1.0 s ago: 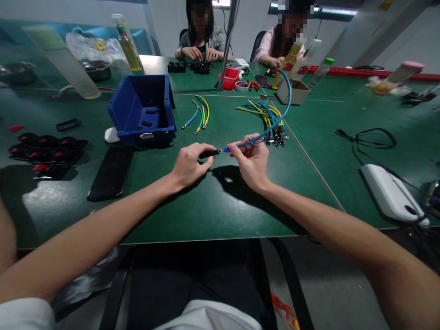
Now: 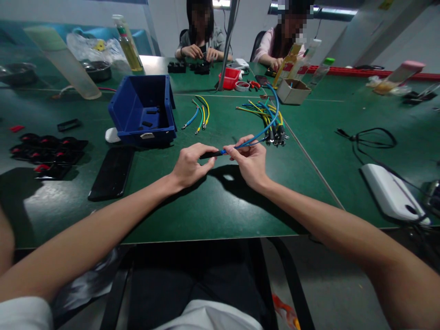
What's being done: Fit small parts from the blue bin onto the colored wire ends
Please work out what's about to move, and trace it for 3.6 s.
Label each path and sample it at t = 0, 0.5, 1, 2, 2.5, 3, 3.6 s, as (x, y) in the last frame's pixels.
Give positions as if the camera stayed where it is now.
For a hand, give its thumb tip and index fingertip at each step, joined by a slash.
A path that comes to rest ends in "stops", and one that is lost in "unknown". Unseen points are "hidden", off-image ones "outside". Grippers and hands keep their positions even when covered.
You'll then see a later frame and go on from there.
blue wire with metal terminal: (273, 122) (268, 123) (273, 127) (264, 126) (267, 127) (272, 124) (272, 116)
black insulating sleeve: (211, 154) (214, 153) (215, 153) (214, 154) (215, 152) (216, 149) (218, 148)
right hand: (226, 146)/(238, 147) (224, 147)/(234, 149) (221, 153)/(228, 154) (218, 154)/(226, 155) (221, 150)/(229, 152) (225, 147)/(231, 149) (225, 145)/(235, 146)

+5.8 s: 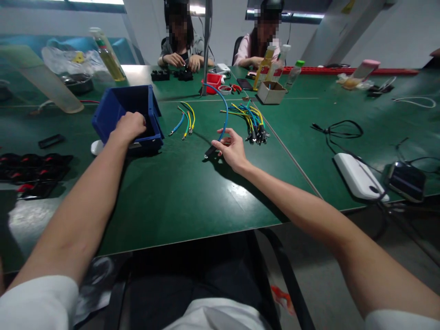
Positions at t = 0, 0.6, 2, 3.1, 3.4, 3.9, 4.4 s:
blue wire with metal terminal: (226, 109) (223, 107) (230, 90) (251, 108) stops
black insulating sleeve: (210, 151) (223, 151) (238, 120) (257, 125) (256, 126) (257, 128) hidden
right hand: (211, 141)/(217, 133) (218, 144)/(221, 128) (234, 118)/(235, 107) (251, 120)/(260, 107) (249, 123)/(258, 112) (252, 127)/(257, 115) (250, 115)/(261, 109)

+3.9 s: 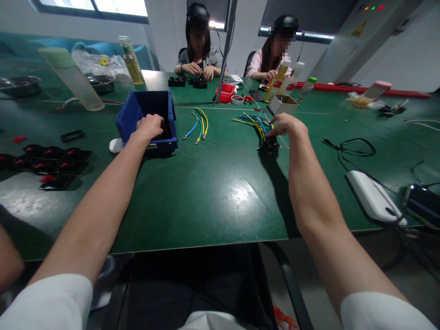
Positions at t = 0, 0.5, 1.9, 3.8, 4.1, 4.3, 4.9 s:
yellow-green wire with metal terminal: (206, 118) (206, 118) (206, 118) (209, 143) (213, 138) (225, 141) (237, 141)
right hand: (263, 138)/(268, 127) (262, 126)/(274, 122) (207, 138)/(209, 140) (204, 166)/(205, 158) (210, 156)/(211, 158) (221, 159)/(222, 155) (229, 146)/(234, 148)

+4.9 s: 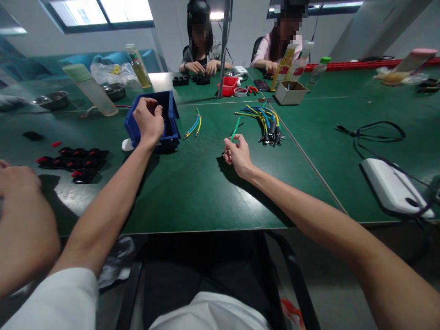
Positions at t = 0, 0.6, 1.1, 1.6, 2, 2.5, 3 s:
yellow-green wire with metal terminal: (234, 133) (233, 127) (238, 121) (246, 117) (249, 114) (253, 114) (255, 121)
black insulating sleeve: (153, 105) (199, 146) (204, 152) (206, 154) stops
left hand: (160, 107)/(157, 107) (204, 149)/(204, 147) (209, 157)/(210, 152) stops
right hand: (225, 138)/(232, 140) (221, 142)/(228, 142) (221, 142)/(229, 144) (223, 143)/(231, 143) (222, 143)/(230, 142) (222, 143)/(230, 143) (218, 146)/(227, 146)

